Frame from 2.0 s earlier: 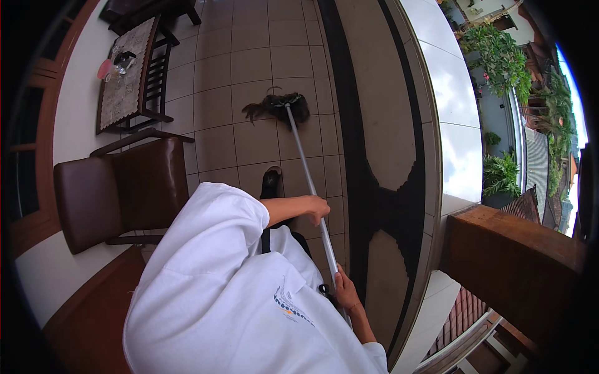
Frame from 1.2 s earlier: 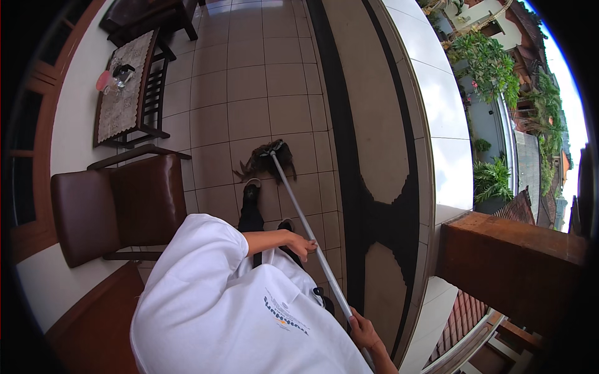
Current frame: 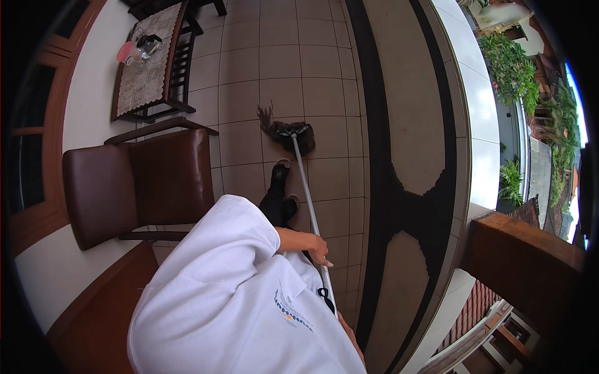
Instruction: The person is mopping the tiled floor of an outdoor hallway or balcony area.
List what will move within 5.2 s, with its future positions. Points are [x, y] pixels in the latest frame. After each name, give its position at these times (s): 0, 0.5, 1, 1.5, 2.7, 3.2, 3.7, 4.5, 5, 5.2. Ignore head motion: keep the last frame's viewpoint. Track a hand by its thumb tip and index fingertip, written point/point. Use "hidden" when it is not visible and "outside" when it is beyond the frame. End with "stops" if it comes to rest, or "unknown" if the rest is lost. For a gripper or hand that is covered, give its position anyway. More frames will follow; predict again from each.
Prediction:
string mop with silver handle: [308, 194] [301, 199] [279, 129] [279, 161] [239, 136] [259, 200] [267, 242] [212, 147] [241, 197] [254, 228]
left hand: [330, 265]/[318, 251] [331, 263]/[320, 252] [295, 162]/[288, 145] [298, 197]/[288, 180] [260, 158]/[249, 141] [284, 243]/[275, 219] [297, 298]/[289, 282] [228, 156]/[222, 146] [271, 239]/[258, 222] [289, 285]/[280, 274]
right hand: [338, 322]/[337, 313] [337, 321]/[336, 310] [299, 217]/[292, 229] [301, 260]/[297, 266] [256, 202]/[255, 215] [290, 284]/[290, 294] [305, 332]/[304, 336] [227, 195]/[231, 212] [278, 280]/[283, 286] [296, 320]/[298, 322]

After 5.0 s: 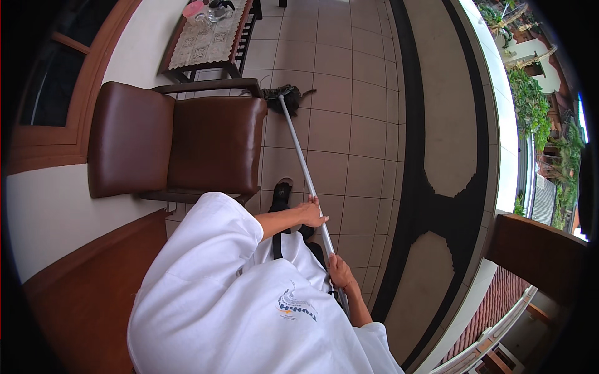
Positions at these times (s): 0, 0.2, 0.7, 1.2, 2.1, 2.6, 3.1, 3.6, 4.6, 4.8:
string mop with silver handle: [304, 165] [313, 199] [309, 222] [296, 204] [315, 277] [297, 229] [301, 256] [321, 307] [322, 258] [328, 282]
left hand: [327, 213]/[313, 196] [339, 263]/[326, 253] [335, 283]/[324, 265] [321, 252]/[310, 239] [343, 330]/[332, 315] [310, 244]/[298, 226] [320, 295]/[311, 273] [331, 354]/[328, 344] [331, 289]/[325, 263] [334, 324]/[332, 302]
right hand: [332, 254]/[332, 263] [343, 300]/[340, 305] [342, 314]/[341, 317] [325, 285]/[323, 295] [346, 351]/[346, 355] [319, 278]/[318, 286] [328, 321]/[327, 321] outside/[336, 369] [333, 312]/[334, 303] [336, 344]/[338, 336]

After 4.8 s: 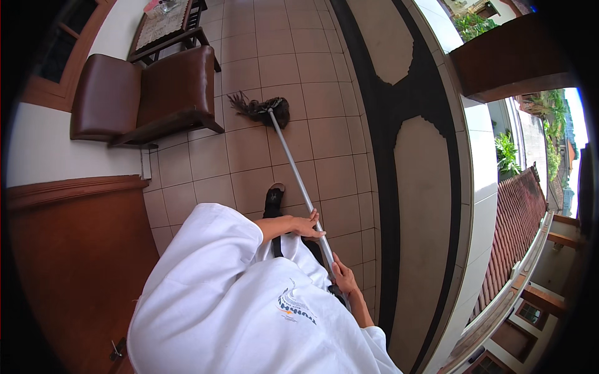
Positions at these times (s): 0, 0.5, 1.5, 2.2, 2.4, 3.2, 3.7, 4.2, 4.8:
string mop with silver handle: [299, 178] [317, 207] [317, 145] [346, 183] [340, 144] [358, 179] [373, 196] [367, 122] [388, 187]
left hand: [324, 236]/[316, 214] [350, 281]/[335, 267] [338, 207]/[325, 181] [368, 248]/[356, 225] [360, 196]/[345, 174] [379, 246]/[365, 224] [397, 265]/[380, 260] [373, 156]/[363, 136] [393, 255]/[384, 239]
right hand: [334, 264]/[334, 254] [349, 306]/[350, 296] [346, 225]/[345, 219] [371, 267]/[364, 277] [361, 214]/[356, 228] [384, 264]/[379, 276] [391, 289]/[383, 297] [385, 166]/[379, 180] [406, 272]/[400, 283]

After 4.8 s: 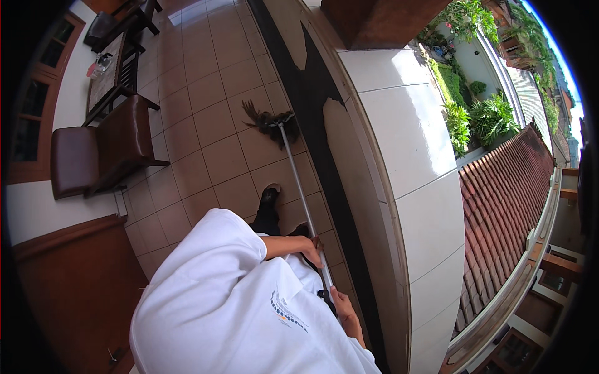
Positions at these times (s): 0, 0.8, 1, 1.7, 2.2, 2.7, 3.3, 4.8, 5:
string mop with silver handle: [300, 190] [285, 143] [279, 119] [310, 201] [317, 223] [259, 141] [275, 104] [308, 204] [302, 195]
left hand: [319, 266]/[315, 247] [315, 186]/[297, 171] [299, 142]/[280, 132] [343, 278]/[334, 273] [349, 278]/[339, 271] [293, 167]/[280, 161] [304, 141]/[291, 134] [337, 248]/[329, 235] [320, 221]/[315, 205]
right hand: [332, 287]/[328, 299] [313, 197]/[310, 193] [296, 153]/[294, 154] [349, 294]/[348, 285] [369, 301]/[369, 290] [295, 175]/[293, 170] [304, 147]/[304, 147] [346, 282]/[345, 276] [329, 253]/[330, 246]

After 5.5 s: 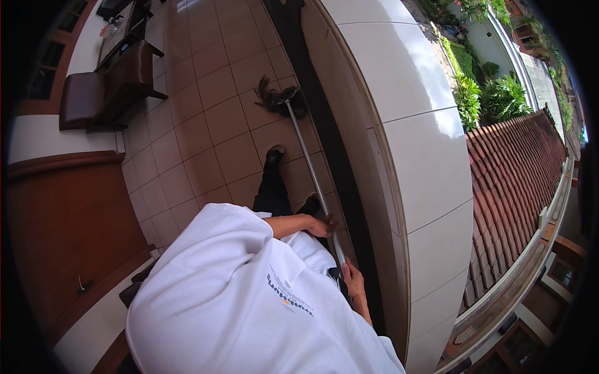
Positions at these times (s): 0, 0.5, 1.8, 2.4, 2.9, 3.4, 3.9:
string mop with silver handle: [312, 171] [313, 192] [301, 221] [256, 154] [252, 177] [268, 235] [226, 180]
left hand: [327, 233]/[334, 221] [341, 262]/[337, 248] [335, 286]/[332, 281] [287, 188]/[279, 174] [288, 235]/[280, 213] [306, 314]/[301, 305] [263, 224]/[257, 224]
right hand: [344, 264]/[345, 257] [351, 300]/[354, 291] [353, 324]/[353, 314] [292, 207]/[296, 199] [292, 250]/[295, 240] [316, 339]/[320, 330] [266, 249]/[270, 241]

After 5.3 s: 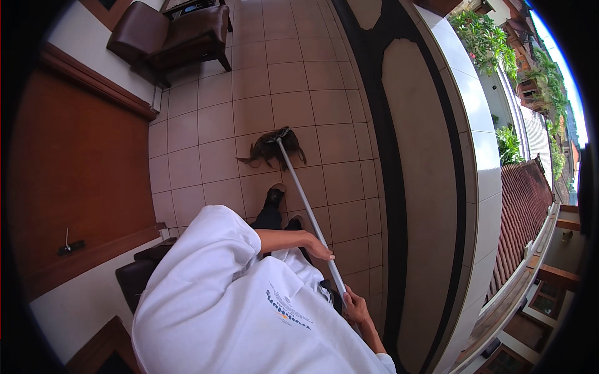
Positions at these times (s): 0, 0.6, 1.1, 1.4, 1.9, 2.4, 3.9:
string mop with silver handle: [304, 198] [278, 121] [281, 175] [277, 210] [259, 165] [239, 124] [215, 128]
left hand: [334, 262]/[329, 259] [297, 151]/[287, 137] [319, 249]/[307, 236] [319, 294]/[312, 288] [293, 224]/[282, 204] [258, 154]/[252, 144] [232, 159]/[228, 146]
right hand: [345, 293]/[345, 286] [296, 166]/[296, 163] [320, 270]/[319, 262] [327, 326]/[327, 317] [292, 249]/[294, 241] [253, 170]/[257, 168] [226, 169]/[230, 168]

